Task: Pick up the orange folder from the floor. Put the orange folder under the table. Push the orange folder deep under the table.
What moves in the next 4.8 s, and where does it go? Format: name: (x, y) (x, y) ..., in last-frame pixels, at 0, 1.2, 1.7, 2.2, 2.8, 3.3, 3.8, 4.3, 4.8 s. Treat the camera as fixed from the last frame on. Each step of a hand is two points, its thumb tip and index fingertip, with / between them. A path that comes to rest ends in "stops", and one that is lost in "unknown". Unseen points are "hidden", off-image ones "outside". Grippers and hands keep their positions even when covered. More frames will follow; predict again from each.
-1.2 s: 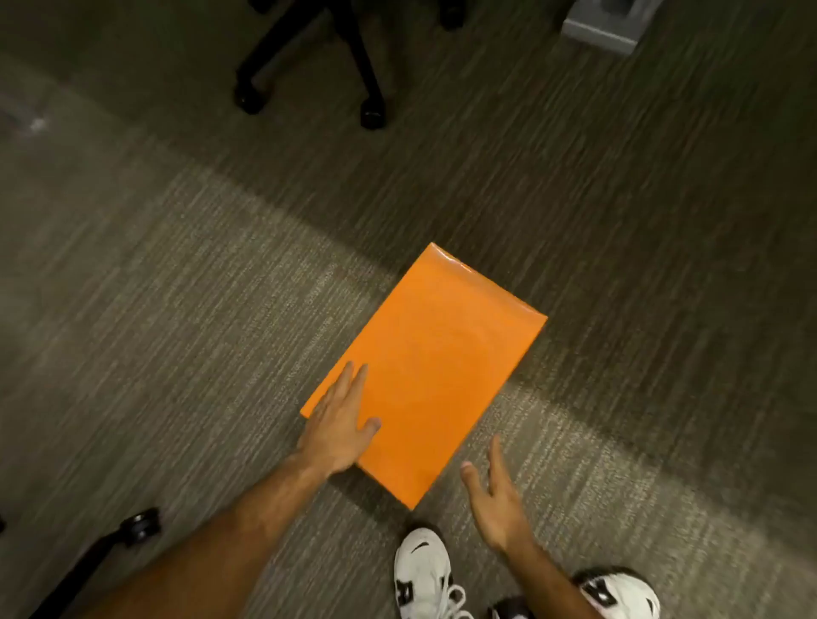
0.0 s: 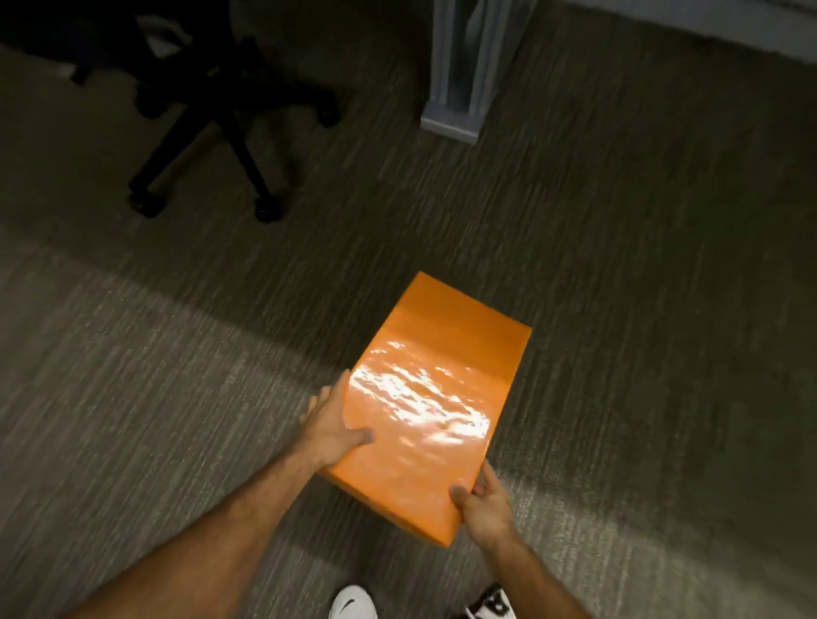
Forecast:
orange box-shaped folder: (428, 406) (535, 187) (528, 213) (531, 204) (535, 177) (540, 152) stops
left hand: (375, 432)/(343, 368) (500, 210)/(481, 169) (496, 234)/(484, 200) (491, 267)/(501, 220) (502, 237)/(510, 192) (514, 207)/(518, 163) (520, 195)/(522, 152) (520, 174)/(501, 144) (518, 180)/(498, 145)
right hand: (454, 498)/(469, 460) (560, 250)/(574, 235) (544, 259)/(562, 234) (500, 274)/(532, 237) (512, 249)/(542, 206) (523, 219)/(551, 174) (526, 208)/(555, 163) (540, 182)/(566, 165) (544, 185)/(585, 176)

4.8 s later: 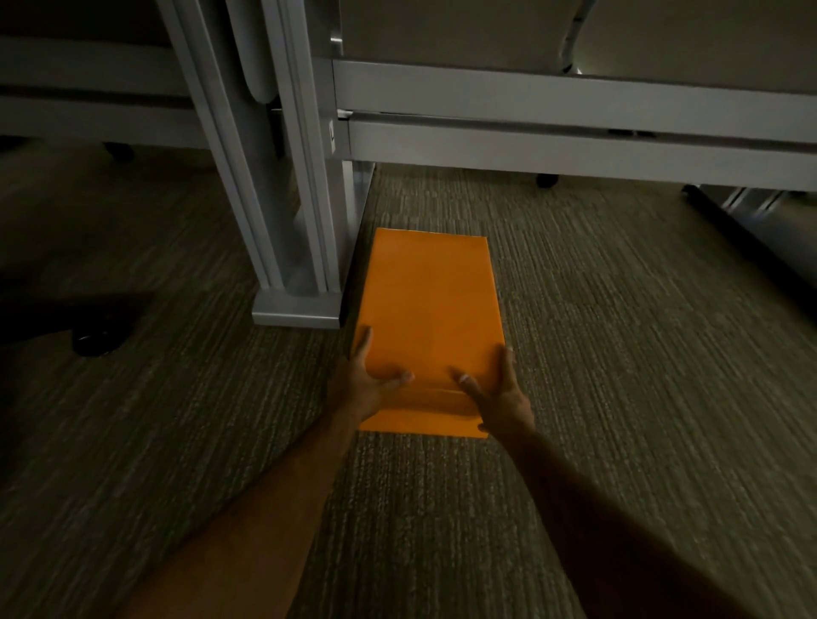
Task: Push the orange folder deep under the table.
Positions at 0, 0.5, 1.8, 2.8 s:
orange box-shaped folder: (429, 319) (395, 317) (398, 305) (402, 310)
left hand: (414, 374)/(367, 327) (375, 373)/(330, 331) (377, 375)/(366, 336) (373, 384)/(359, 344)
right hand: (456, 375)/(508, 344) (419, 380)/(470, 338) (416, 389)/(428, 340) (448, 418)/(469, 354)

